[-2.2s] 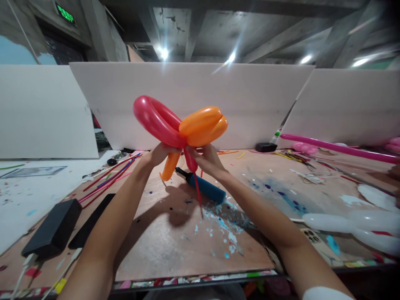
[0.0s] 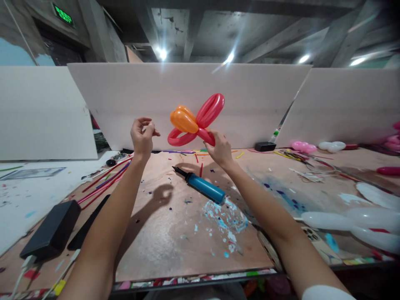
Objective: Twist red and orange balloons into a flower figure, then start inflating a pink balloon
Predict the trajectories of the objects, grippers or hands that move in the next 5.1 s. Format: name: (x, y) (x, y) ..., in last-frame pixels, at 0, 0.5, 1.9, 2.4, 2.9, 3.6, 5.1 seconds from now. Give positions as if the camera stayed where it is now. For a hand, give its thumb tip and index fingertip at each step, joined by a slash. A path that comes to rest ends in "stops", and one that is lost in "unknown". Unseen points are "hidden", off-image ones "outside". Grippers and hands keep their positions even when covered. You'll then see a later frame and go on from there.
red and orange balloon flower: (196, 125) (171, 126) (170, 123) (178, 126) (189, 129) (191, 129) (174, 135)
left hand: (154, 124)/(151, 121) (191, 152)/(186, 128) (183, 146)/(185, 123) (186, 134)/(190, 131) (193, 142)/(195, 138) (190, 139)/(192, 141) (185, 157)/(188, 141)
right hand: (206, 142)/(206, 132) (190, 145)/(191, 134) (185, 147)/(188, 137) (187, 140)/(187, 144) (192, 139)/(188, 142) (192, 138)/(194, 144) (185, 148)/(192, 152)

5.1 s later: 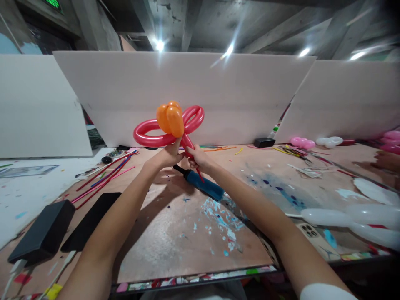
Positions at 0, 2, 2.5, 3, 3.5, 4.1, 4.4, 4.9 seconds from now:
red and orange balloon flower: (172, 131) (151, 138) (149, 143) (145, 148) (142, 148) (142, 148) (146, 148) (148, 147)
red and yellow handled scissors: (292, 152) (292, 152) (267, 144) (236, 135) (204, 142) (206, 143) (207, 142) (227, 153)
left hand: (183, 154)/(186, 137) (168, 144)/(169, 145) (168, 150)/(169, 149) (167, 156)/(166, 154) (162, 148)/(163, 149) (163, 148)/(162, 150) (166, 151)/(165, 150) (170, 149)/(167, 152)

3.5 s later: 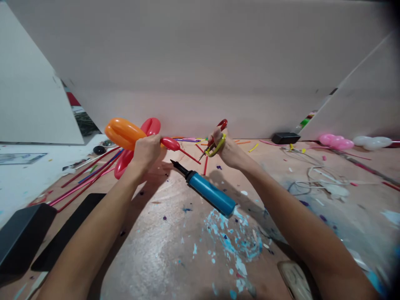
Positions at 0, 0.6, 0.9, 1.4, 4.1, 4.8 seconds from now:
red and orange balloon flower: (134, 142) (134, 141) (139, 141) (141, 140) (181, 171) (183, 172)
red and yellow handled scissors: (216, 142) (217, 142) (219, 141) (242, 152) (249, 172) (249, 172)
left hand: (159, 142)/(161, 143) (161, 142)/(161, 143) (165, 145)/(163, 144) (169, 145)/(166, 146) (188, 147)/(187, 148) (185, 148)/(187, 150)
right hand: (219, 129)/(214, 140) (214, 127)/(212, 144) (217, 123)/(214, 144) (235, 150)/(240, 153) unknown

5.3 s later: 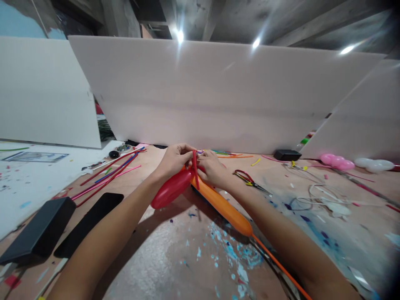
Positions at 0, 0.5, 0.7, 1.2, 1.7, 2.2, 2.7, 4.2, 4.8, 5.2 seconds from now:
red and orange balloon flower: (193, 178) (195, 176) (196, 178) (196, 177) (195, 175) (198, 178) (199, 179) (200, 176) (199, 169) (204, 170)
left hand: (196, 152)/(196, 153) (200, 157)/(202, 158) (197, 160)/(201, 159) (193, 159)/(200, 161) (199, 150)/(193, 160) (200, 156)/(199, 166) (200, 157)/(201, 167) (201, 151)/(206, 155) (196, 153)/(200, 153) (204, 153)/(211, 156)
right hand: (194, 168)/(192, 170) (199, 164)/(196, 165) (199, 165)/(196, 165) (198, 163)/(198, 168) (197, 162)/(198, 168) (201, 164)/(198, 166) (201, 166)/(199, 166) (202, 160)/(200, 159) (203, 159)/(200, 158) (204, 154)/(201, 152)

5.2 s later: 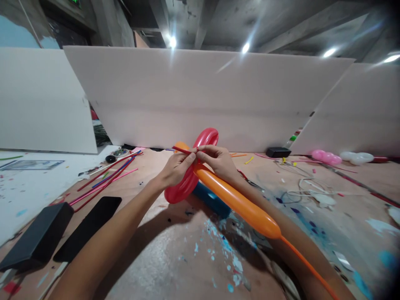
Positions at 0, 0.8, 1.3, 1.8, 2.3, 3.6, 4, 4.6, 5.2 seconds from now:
red and orange balloon flower: (198, 169) (205, 161) (199, 159) (197, 182) (203, 184) (198, 195) (204, 185) (198, 185) (197, 180)
left hand: (196, 153)/(204, 156) (198, 166)/(212, 148) (198, 160)/(197, 155) (202, 158)/(210, 152) (204, 168)/(211, 163) (201, 178)/(205, 183) (204, 173)/(207, 176) (197, 168)/(202, 170) (197, 168)/(199, 171)
right hand: (197, 154)/(195, 152) (207, 153)/(207, 160) (213, 149)/(216, 159) (204, 168)/(204, 173) (208, 171)/(205, 172) (206, 170)/(205, 176) (208, 169)/(208, 173) (205, 173)/(202, 173) (202, 171)/(202, 174)

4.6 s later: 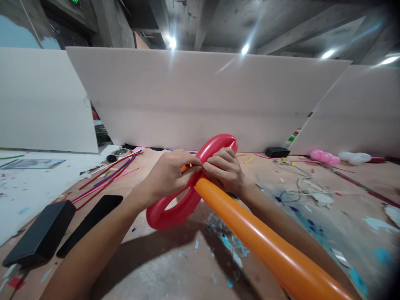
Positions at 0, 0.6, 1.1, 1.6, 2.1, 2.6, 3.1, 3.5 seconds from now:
red and orange balloon flower: (199, 182) (197, 177) (195, 174) (193, 175) (201, 167) (192, 150) (194, 151) (206, 175)
left hand: (197, 166)/(202, 167) (197, 165)/(200, 169) (186, 155)/(186, 156) (192, 159)/(190, 164) (201, 161)/(199, 163) (199, 151)/(203, 154) (196, 161)/(193, 165) (196, 170)/(201, 169)
right hand: (206, 170)/(203, 171) (203, 168)/(202, 171) (199, 164)/(200, 167) (197, 166)/(198, 169) (205, 155)/(204, 157) (201, 158)/(196, 151) (203, 154)/(198, 153) (205, 153)/(203, 157)

